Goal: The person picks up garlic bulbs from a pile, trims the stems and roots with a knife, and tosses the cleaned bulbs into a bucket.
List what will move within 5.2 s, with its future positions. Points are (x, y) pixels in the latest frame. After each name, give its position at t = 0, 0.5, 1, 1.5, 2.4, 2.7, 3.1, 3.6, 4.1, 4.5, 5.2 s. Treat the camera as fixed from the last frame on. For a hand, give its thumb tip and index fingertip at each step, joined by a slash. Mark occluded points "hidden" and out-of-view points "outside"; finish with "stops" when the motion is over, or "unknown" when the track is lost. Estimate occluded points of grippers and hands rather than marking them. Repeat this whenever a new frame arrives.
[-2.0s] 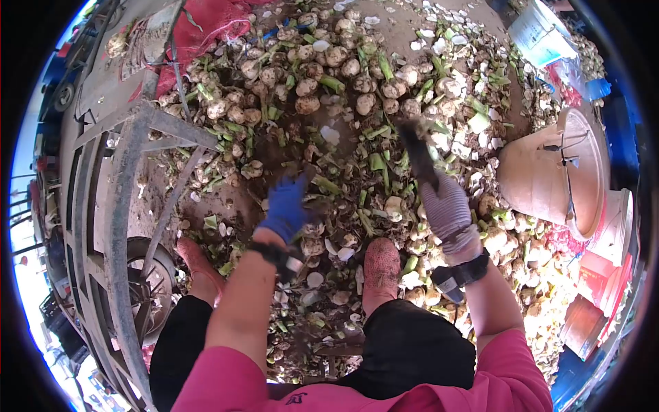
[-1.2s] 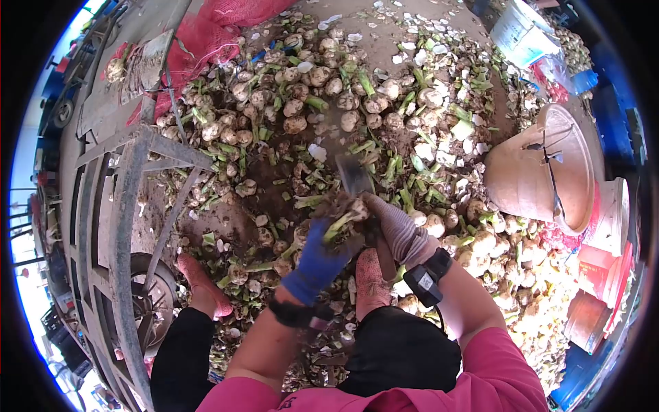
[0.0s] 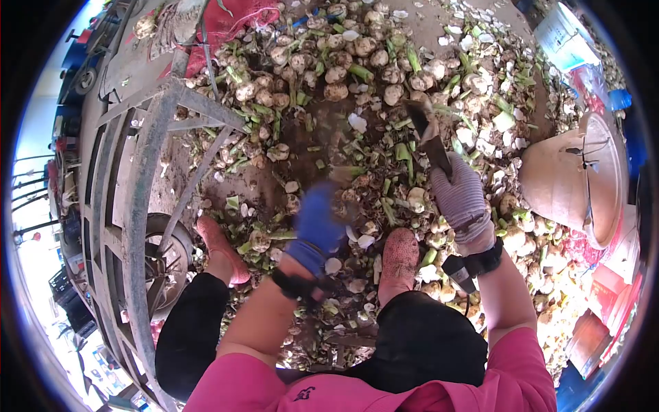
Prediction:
broad-bladed knife: (429, 139) (379, 148) (417, 151) (370, 113) (370, 156) (388, 187) (374, 146) (333, 216) (439, 155) (437, 131) (322, 198)
round bulb with green stem: (335, 201) (358, 179) (347, 192) (341, 187) hidden hidden hidden hidden hidden hidden hidden
muddy bulb with green stem: hidden hidden hidden hidden (321, 191) (323, 174) (362, 202) (352, 193) (325, 201) hidden hidden
large round bulb: hidden hidden hidden hidden hidden hidden hidden hidden hidden (310, 192) (348, 178)
left hand: (352, 214)/(344, 186) (375, 197)/(359, 173) (352, 190)/(357, 176) (357, 194)/(345, 167) (331, 195)/(324, 185) (335, 187)/(326, 172) (382, 215)/(373, 193) (361, 203)/(364, 194) (345, 198)/(334, 186) (326, 211)/(319, 183) (353, 191)/(354, 182)
right hand: (433, 170)/(433, 168) (399, 167)/(402, 165) (417, 172)/(418, 171) (405, 166)/(398, 154) (389, 189)/(389, 187) (396, 202)/(397, 202) (374, 188)/(379, 184) (390, 209)/(390, 192) (439, 177)/(441, 175) (432, 169)/(433, 165) (373, 207)/(378, 193)

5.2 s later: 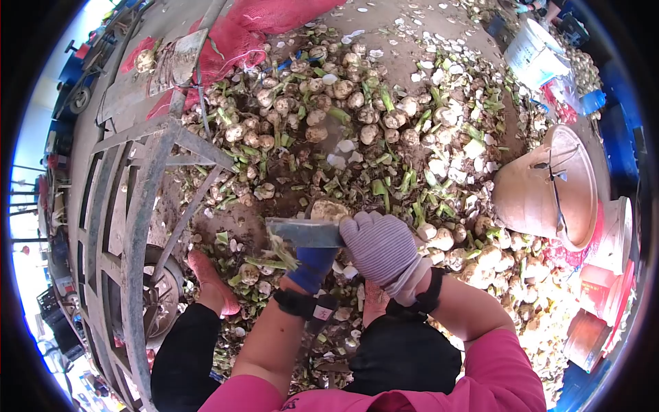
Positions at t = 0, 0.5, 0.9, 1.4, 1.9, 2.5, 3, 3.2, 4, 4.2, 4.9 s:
broad-bladed knife: (306, 233) (394, 194) (380, 206) (394, 191) (345, 209) (304, 240) (359, 198) (376, 218) (477, 162) (423, 199) (379, 197)
large round bulb: (328, 214) (330, 241) (354, 250) (341, 240) hidden hidden hidden hidden hidden hidden hidden
round bulb with green stem: hidden hidden (296, 267) (296, 267) (296, 240) (325, 216) (334, 216) (352, 260) hidden hidden hidden
small muddy bulb: hidden hidden hidden hidden hidden hidden hidden hidden hidden (312, 228) (343, 238)
left hand: (334, 226)/(334, 217) (342, 243)/(333, 220) (375, 266)/(351, 229) (363, 263)/(356, 236) (314, 255)/(295, 233) (325, 228)/(323, 212) (334, 229)/(335, 209) (356, 262)/(361, 249) (390, 293)/(399, 265) (316, 257)/(315, 237) (356, 258)/(353, 232)
right hand: (351, 239)/(354, 226) (405, 212)/(407, 206) (369, 230)/(362, 231) (402, 215)/(402, 213) (352, 233)/(355, 228) (350, 240)/(348, 228) (363, 227)/(362, 221) (369, 243)/(364, 241) (461, 201)/(461, 192) (424, 227)/(423, 220) (376, 227)/(380, 219)

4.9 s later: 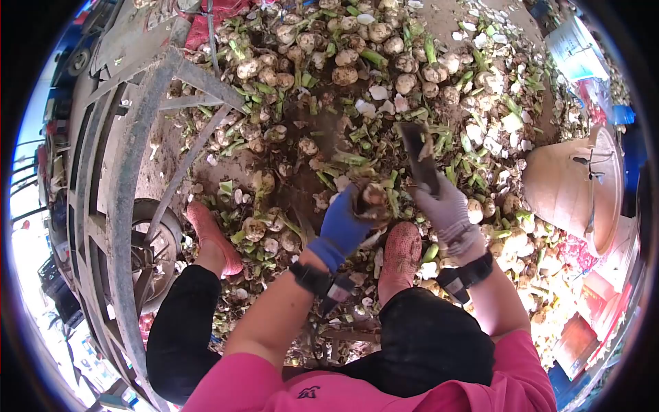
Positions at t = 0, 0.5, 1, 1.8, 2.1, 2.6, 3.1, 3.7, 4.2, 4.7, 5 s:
broad-bladed knife: (418, 154) (428, 153) (363, 198) (398, 171) (410, 171) (365, 153) (301, 201) (408, 156) (409, 184) (368, 167) (399, 139)
small muddy bulb: (372, 197) (368, 180) (377, 184) (337, 199) (331, 203) hidden hidden hidden hidden hidden hidden
round bulb with green stem: hidden hidden hidden hidden hidden (319, 179) (333, 168) (369, 228) (329, 204) hidden hidden
round bulb with green stem: hidden hidden hidden hidden hidden hidden hidden hidden hidden (302, 193) (345, 170)
left hand: (384, 222)/(384, 191) (382, 201)/(366, 169) (368, 188)/(374, 175) (359, 202)/(353, 189) (366, 219)/(365, 194) (311, 188)/(305, 181) (352, 187)/(345, 167) (379, 230)/(369, 197) (379, 223)/(375, 204) (299, 222)/(293, 187) (370, 183)/(355, 154)
right hand: (413, 189)/(416, 180) (424, 158)/(422, 153) (418, 187)/(411, 173) (408, 185)/(402, 174) (423, 188)/(421, 186) (372, 175)/(370, 175) (365, 202)/(361, 186) (392, 189)/(385, 183) (417, 194)/(417, 186) (378, 198)/(378, 188) (410, 156)/(412, 146)

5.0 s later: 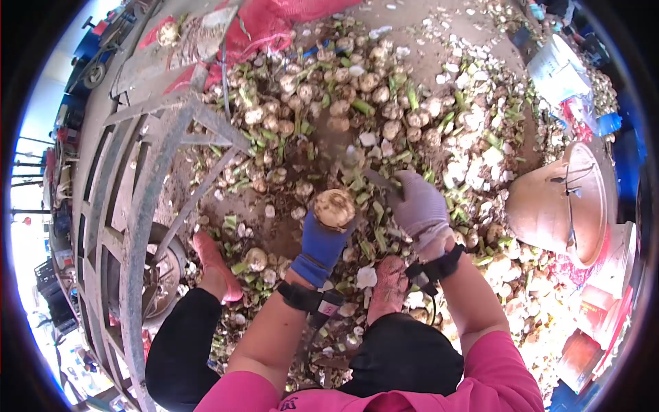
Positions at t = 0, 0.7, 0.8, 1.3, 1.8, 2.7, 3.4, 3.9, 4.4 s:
broad-bladed knife: (379, 180) (397, 173) (378, 188) (401, 200) (344, 211) (381, 182) (388, 234) (392, 187) (382, 171)
round bulb with green stem: (334, 208) (382, 216) (360, 220) (330, 231) hidden hidden hidden hidden hidden
round bulb with green stem: hidden hidden hidden hidden (301, 239) (337, 219) (338, 242) hidden hidden
bulb with leafy stem: hidden hidden hidden hidden hidden hidden hidden (306, 279) (362, 207)
left hand: (355, 219)/(342, 194) (384, 241)/(379, 207) (379, 233)/(371, 208) (355, 240)/(349, 226) (302, 251)/(299, 235) (351, 230)/(346, 204) (345, 239)/(345, 232) (301, 279)/(293, 253) (363, 223)/(342, 187)
right hand: (389, 195)/(391, 186) (392, 203)/(385, 206) (386, 215)/(382, 217) (414, 221)/(412, 215) (348, 234)/(351, 235) (387, 208)/(388, 204) (398, 240)/(399, 237) (397, 217)/(397, 216) (373, 198)/(369, 203)

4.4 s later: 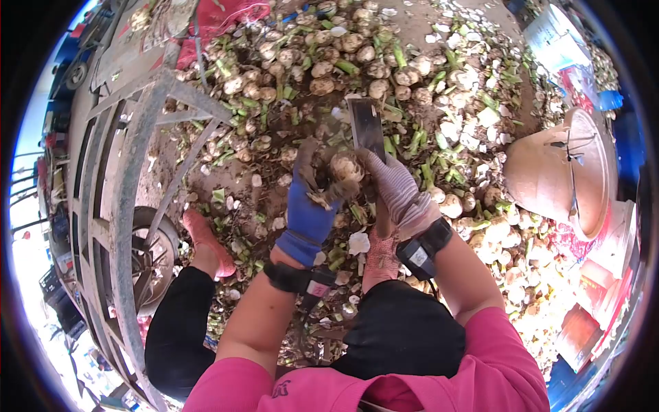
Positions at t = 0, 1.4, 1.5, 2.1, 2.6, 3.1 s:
broad-bladed knife: (367, 129) (344, 89) (375, 151) (402, 145) (350, 143) (298, 214)
bulb with leafy stem: (346, 168) (324, 182) (318, 185) hidden hidden hidden
small muddy bulb: hidden hidden hidden (314, 251) (346, 201) (328, 187)
left hand: (348, 184)/(323, 148) (335, 182)/(325, 155) (324, 178)/(321, 154) (319, 245)/(308, 224) (357, 203)/(345, 179) (333, 191)/(328, 173)
right hand: (358, 158)/(355, 164) (372, 133)/(370, 120) (383, 161)/(381, 152) (403, 177)/(403, 174) (356, 174)/(353, 168) (357, 205)/(352, 188)

